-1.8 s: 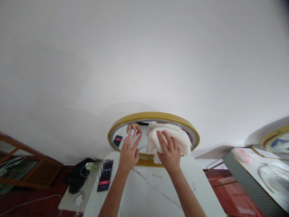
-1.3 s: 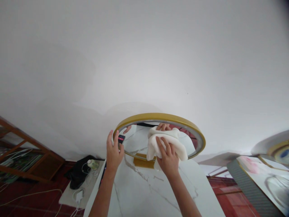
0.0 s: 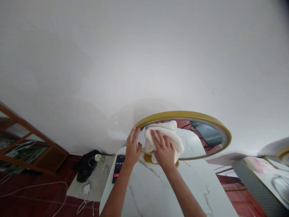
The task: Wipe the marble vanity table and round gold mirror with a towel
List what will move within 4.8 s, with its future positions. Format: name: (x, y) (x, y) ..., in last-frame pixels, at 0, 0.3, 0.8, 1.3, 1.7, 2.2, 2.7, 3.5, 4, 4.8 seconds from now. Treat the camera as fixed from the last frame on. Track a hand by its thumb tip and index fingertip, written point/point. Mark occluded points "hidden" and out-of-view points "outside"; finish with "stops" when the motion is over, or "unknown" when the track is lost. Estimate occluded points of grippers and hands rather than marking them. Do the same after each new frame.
white towel: (164, 142) (159, 147) (159, 146) (160, 145) (158, 146) (159, 155) (155, 156) (152, 153) (151, 150) (152, 143)
left hand: (139, 141)/(139, 129) (139, 141)/(139, 129) (139, 141)/(139, 129) (138, 141)/(139, 129) (140, 141)/(139, 130) (137, 148)/(130, 137) stops
right hand: (158, 146)/(152, 133) (154, 149)/(147, 136) (154, 149)/(147, 136) (154, 149)/(147, 136) (153, 149)/(146, 137) (155, 157)/(147, 145) (150, 154)/(142, 144) (144, 151)/(138, 142) (143, 151)/(137, 141) (146, 146)/(139, 133)

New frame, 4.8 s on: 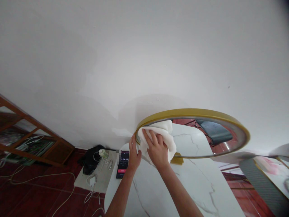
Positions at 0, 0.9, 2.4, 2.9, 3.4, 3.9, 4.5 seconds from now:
white towel: (158, 142) (160, 147) (158, 146) (167, 137) (157, 147) (161, 140) (158, 144)
left hand: (141, 148)/(134, 136) (138, 144)/(135, 130) stops
right hand: (151, 144)/(143, 132) (150, 145)/(141, 133) (150, 145)/(142, 134) (160, 140)/(155, 126) (151, 145)/(144, 134) (155, 142)/(149, 129) (154, 143)/(148, 132)

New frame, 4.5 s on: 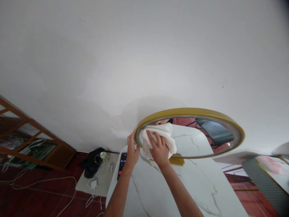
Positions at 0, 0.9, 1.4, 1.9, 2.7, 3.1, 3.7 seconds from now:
white towel: (158, 144) (159, 151) (160, 155) (162, 156) (158, 153) (165, 159) (161, 155)
left hand: (138, 144)/(135, 131) (135, 146)/(131, 135) (139, 151)/(137, 140) (139, 151)/(137, 140) (138, 147)/(137, 141) stops
right hand: (154, 144)/(148, 132) (151, 151)/(145, 142) (151, 153)/(145, 145) (153, 154)/(146, 147) (150, 152)/(143, 144) (156, 156)/(149, 148) (152, 153)/(146, 144)

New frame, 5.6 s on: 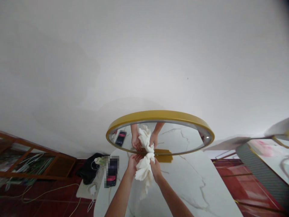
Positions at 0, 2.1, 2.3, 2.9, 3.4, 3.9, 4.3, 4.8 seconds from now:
white towel: (145, 171) (143, 172) (147, 172) (163, 172) (145, 172) (162, 171) (144, 171) (163, 170)
right hand: (149, 159)/(149, 158) (145, 158)/(145, 159) (148, 158)/(147, 158) (167, 160)/(166, 162) (148, 158)/(147, 159) (165, 159)/(165, 160) (148, 157)/(148, 157) (168, 158)/(167, 158)

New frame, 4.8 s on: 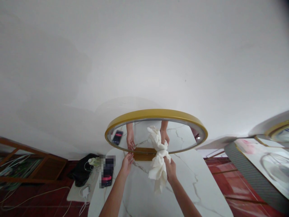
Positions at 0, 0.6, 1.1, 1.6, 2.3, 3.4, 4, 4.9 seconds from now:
white towel: (159, 168) (146, 168) (151, 164) (141, 168) (185, 179) (205, 143) (203, 145) (201, 150)
right hand: (164, 157)/(163, 157) (151, 154)/(150, 153) (159, 154)/(158, 154) (148, 154)/(147, 152) (194, 171)/(191, 170) (193, 147)/(201, 139) (199, 147)/(206, 140) (198, 151)/(199, 143)

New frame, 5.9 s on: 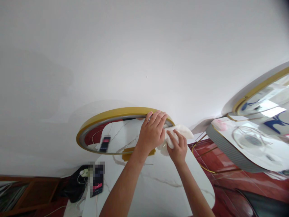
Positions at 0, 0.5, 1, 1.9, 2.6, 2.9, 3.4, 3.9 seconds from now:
white towel: (175, 137) (175, 132) (175, 139) (171, 146) (176, 149) (174, 143) (173, 144) (169, 151)
left hand: (163, 126)/(168, 115) (164, 126)/(169, 115) (163, 126)/(169, 115) (164, 126)/(169, 115) (168, 147)/(173, 140) (159, 144)/(163, 139) (158, 143)/(161, 140) (155, 150)/(157, 148)
right hand: (169, 140)/(168, 132) (167, 136)/(166, 128) (170, 141)/(167, 132) (169, 147)/(166, 138) (173, 149)/(173, 140) (173, 145)/(172, 135) (171, 145)/(168, 136) (168, 151)/(164, 142)

